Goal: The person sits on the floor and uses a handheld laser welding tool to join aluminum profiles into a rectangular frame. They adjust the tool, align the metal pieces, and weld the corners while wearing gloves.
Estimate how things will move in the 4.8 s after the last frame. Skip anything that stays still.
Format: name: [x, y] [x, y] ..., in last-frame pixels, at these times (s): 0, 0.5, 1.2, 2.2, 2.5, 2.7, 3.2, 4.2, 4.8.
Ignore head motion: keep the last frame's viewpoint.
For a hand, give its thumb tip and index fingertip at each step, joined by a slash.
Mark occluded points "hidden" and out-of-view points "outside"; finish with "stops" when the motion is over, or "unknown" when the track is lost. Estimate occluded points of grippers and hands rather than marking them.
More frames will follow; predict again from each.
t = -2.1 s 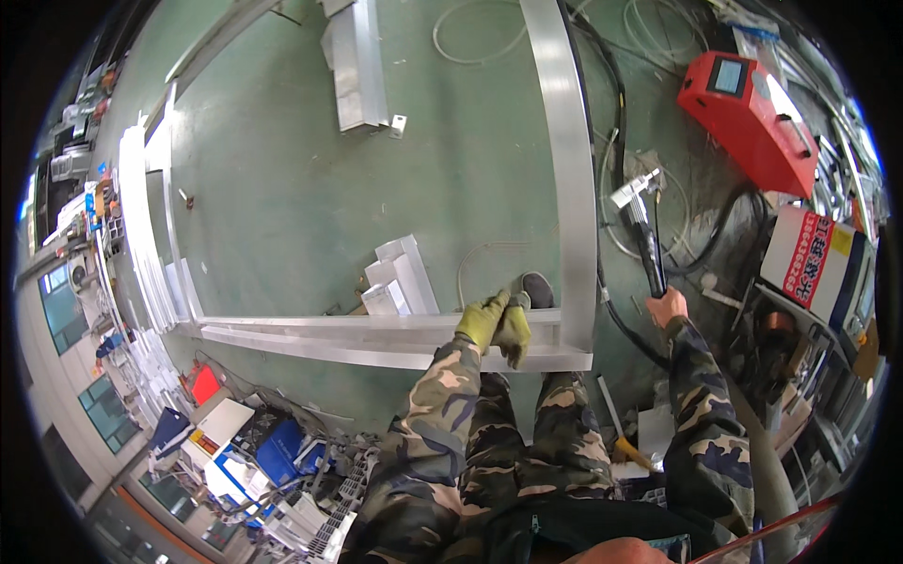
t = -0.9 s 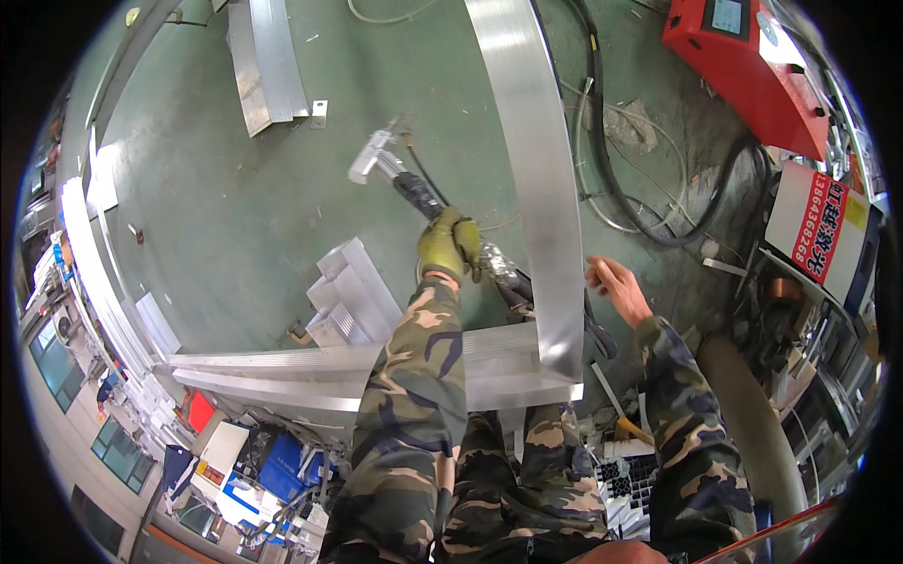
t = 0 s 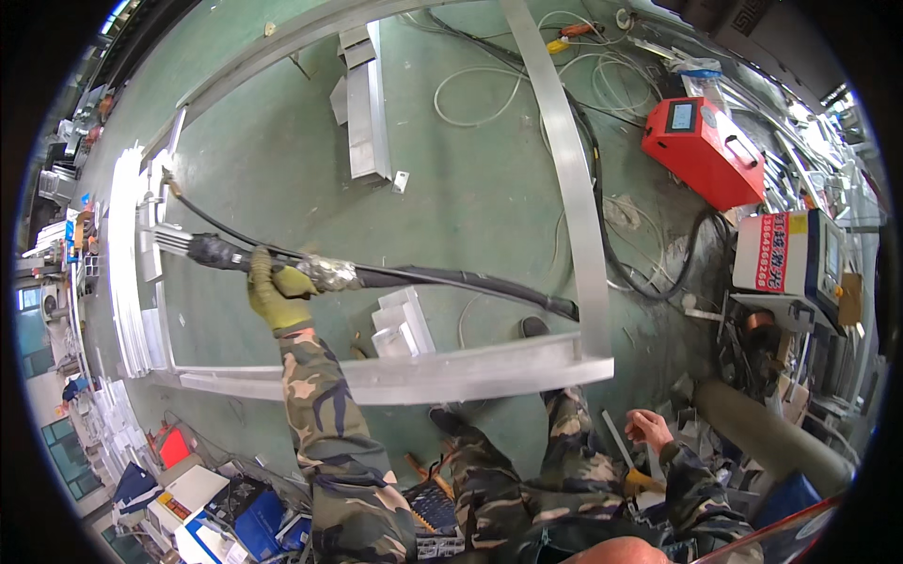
handheld laser welding gun with black hose: [205, 248] [129, 563] hidden hidden [127, 521] [130, 507] [157, 436] [211, 376] [245, 333]
yellow-green work glove: [293, 282] [190, 543] hidden hidden hidden [167, 502] [174, 463] [191, 449] [184, 456]
left hand: [256, 254]/[268, 253] [161, 528]/[143, 497] outside/[164, 557] [142, 518]/[143, 509] [141, 498]/[138, 496] [149, 495]/[152, 490] [158, 444]/[172, 444] [180, 426]/[193, 430] [176, 437]/[186, 438]
right hand: [636, 411]/[626, 414] [495, 379]/[476, 388] [369, 298]/[352, 313] [494, 420]/[492, 422] [513, 356]/[523, 346] [293, 351]/[301, 322] [188, 463]/[188, 438] [237, 417]/[251, 406] [259, 362]/[267, 354]

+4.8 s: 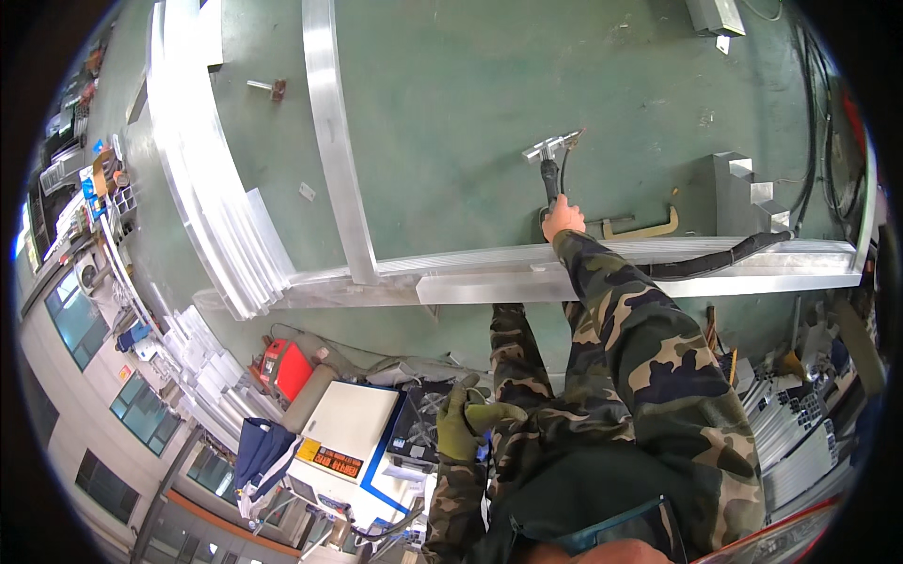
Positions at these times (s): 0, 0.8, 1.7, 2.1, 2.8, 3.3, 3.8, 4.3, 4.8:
yellow-green work glove: [492, 416] [476, 372] [399, 487] [424, 495] [429, 486] [443, 471] [452, 482] [462, 442] [454, 419]
left hand: [466, 389]/[473, 379] [409, 362]/[439, 340] [408, 490]/[374, 478] [423, 500]/[367, 501] [425, 488]/[389, 486] [439, 484]/[459, 466] [450, 470]/[454, 453] [452, 478]/[454, 463] [494, 460]/[493, 447]
right hand: [548, 213]/[559, 200] [526, 286]/[511, 267] [430, 448]/[414, 423] [423, 486]/[418, 469] [430, 483]/[439, 472] [451, 477]/[453, 465] [462, 500]/[445, 503] [507, 420]/[497, 409] [465, 423]/[460, 416]

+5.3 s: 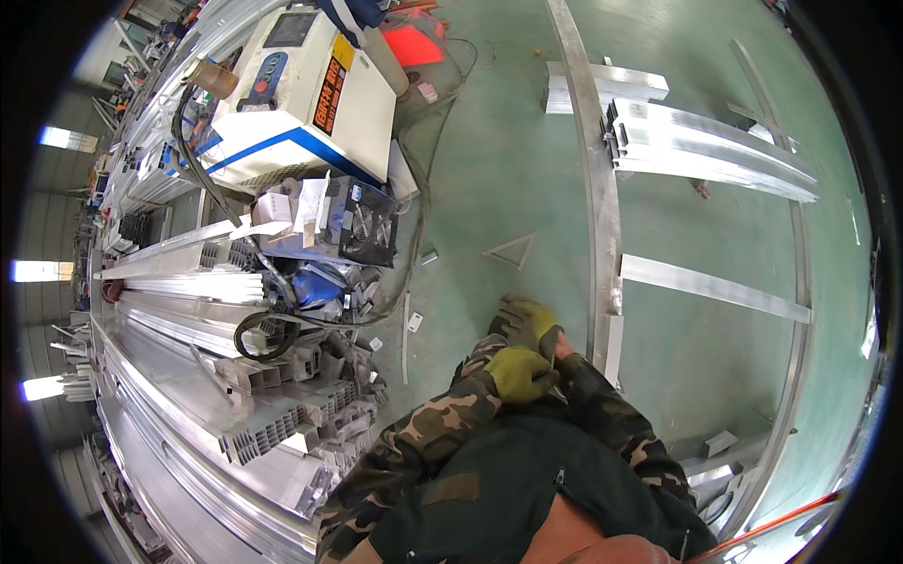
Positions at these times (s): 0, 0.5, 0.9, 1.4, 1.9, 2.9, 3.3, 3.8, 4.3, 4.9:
long aluminum profile: [720, 288] [720, 288] [720, 288] [720, 288] [720, 288] [749, 303] [753, 315] [745, 323] [741, 322] [707, 318]
left hand: [550, 380]/[538, 380] [482, 315]/[477, 325] [501, 299]/[485, 312] [551, 319]/[525, 319] [584, 352]/[573, 343] [605, 261]/[606, 239] [615, 295]/[611, 286] [613, 322]/[607, 313] [603, 318]/[599, 313] [617, 316]/[608, 310]
right hand: [509, 306]/[497, 297] [430, 238]/[415, 230] [460, 207]/[452, 198] [574, 216]/[557, 203] [611, 277]/[598, 277] [602, 317]/[611, 320] [653, 308]/[647, 305] [652, 325]/[647, 328] [651, 325]/[646, 325] [634, 341]/[630, 343]

